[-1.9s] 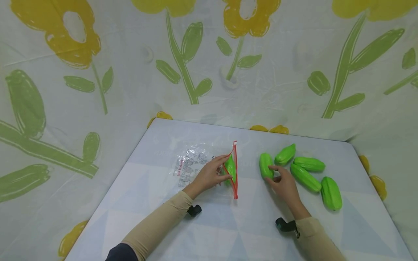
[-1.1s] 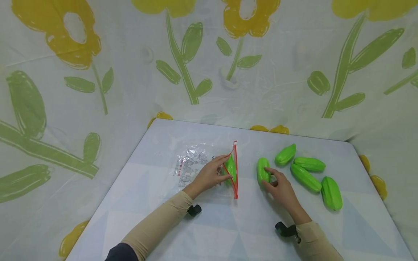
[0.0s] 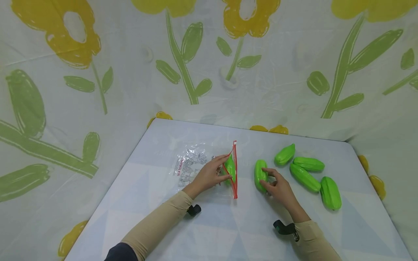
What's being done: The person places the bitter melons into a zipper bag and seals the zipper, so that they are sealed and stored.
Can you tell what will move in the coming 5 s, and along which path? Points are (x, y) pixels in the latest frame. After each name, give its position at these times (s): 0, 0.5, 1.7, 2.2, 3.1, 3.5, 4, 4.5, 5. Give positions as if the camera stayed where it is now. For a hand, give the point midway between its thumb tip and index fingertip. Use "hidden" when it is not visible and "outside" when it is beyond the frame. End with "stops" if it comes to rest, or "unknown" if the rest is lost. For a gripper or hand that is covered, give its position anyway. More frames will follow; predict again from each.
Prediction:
green bitter melon: (261, 176) (261, 176) (259, 175) (256, 174) (247, 173) (243, 174) (240, 173) stops
right hand: (260, 176) (260, 176) (258, 174) (255, 174) (246, 173) (241, 173) (238, 173) (237, 175) (240, 176)

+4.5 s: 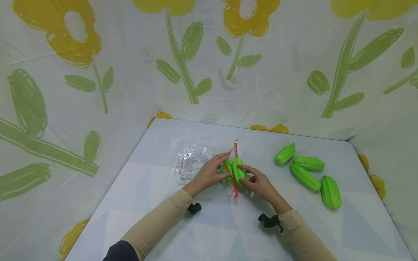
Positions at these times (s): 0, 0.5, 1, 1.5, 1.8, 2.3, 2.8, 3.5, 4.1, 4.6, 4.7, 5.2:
green bitter melon: (238, 173) (240, 175) (240, 176) (238, 175) (236, 172) (234, 171) (233, 171) (230, 169) stops

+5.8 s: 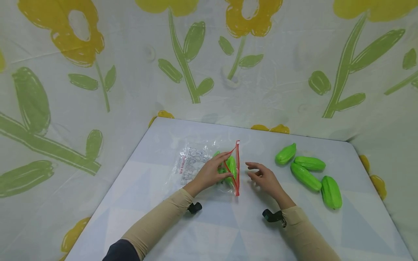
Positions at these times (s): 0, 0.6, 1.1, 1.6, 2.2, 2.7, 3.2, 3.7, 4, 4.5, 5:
green bitter melon: (306, 177) (306, 177) (306, 177) (306, 177) (306, 177) (306, 177) (305, 177) (305, 177) (304, 178) (298, 178) (289, 177)
right hand: (246, 169) (259, 171) (268, 171) (280, 171) (293, 169) (304, 169) (309, 174) (307, 177) (305, 177) (298, 177) (290, 176)

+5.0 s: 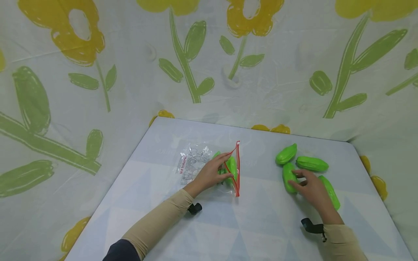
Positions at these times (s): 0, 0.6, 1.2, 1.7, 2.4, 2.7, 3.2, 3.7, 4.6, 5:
green bitter melon: (290, 178) (280, 176) (277, 176) (275, 176) (273, 175) (272, 176) (268, 175) (265, 175) (256, 174) (251, 173)
right hand: (290, 176) (280, 176) (278, 176) (275, 176) (274, 176) (272, 177) (268, 177) (265, 177) (256, 176) (252, 176)

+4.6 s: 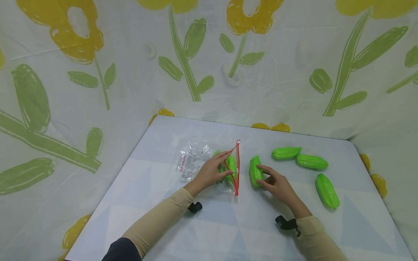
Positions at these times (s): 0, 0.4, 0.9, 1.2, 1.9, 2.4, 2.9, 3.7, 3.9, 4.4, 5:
green bitter melon: (256, 172) (251, 171) (245, 172) (242, 172) (237, 171) (235, 168) (234, 168) (232, 168) stops
right hand: (256, 174) (251, 174) (246, 176) (243, 176) (238, 175) (235, 172) (236, 171) (234, 171) (233, 172) (233, 172) (239, 171)

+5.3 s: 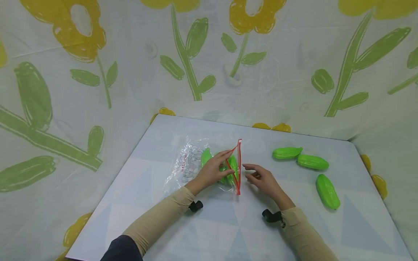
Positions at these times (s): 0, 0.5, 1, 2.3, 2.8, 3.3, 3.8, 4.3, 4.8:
right hand: (244, 172) (254, 174) (267, 175) (299, 181) (314, 182) (326, 184) (335, 187) stops

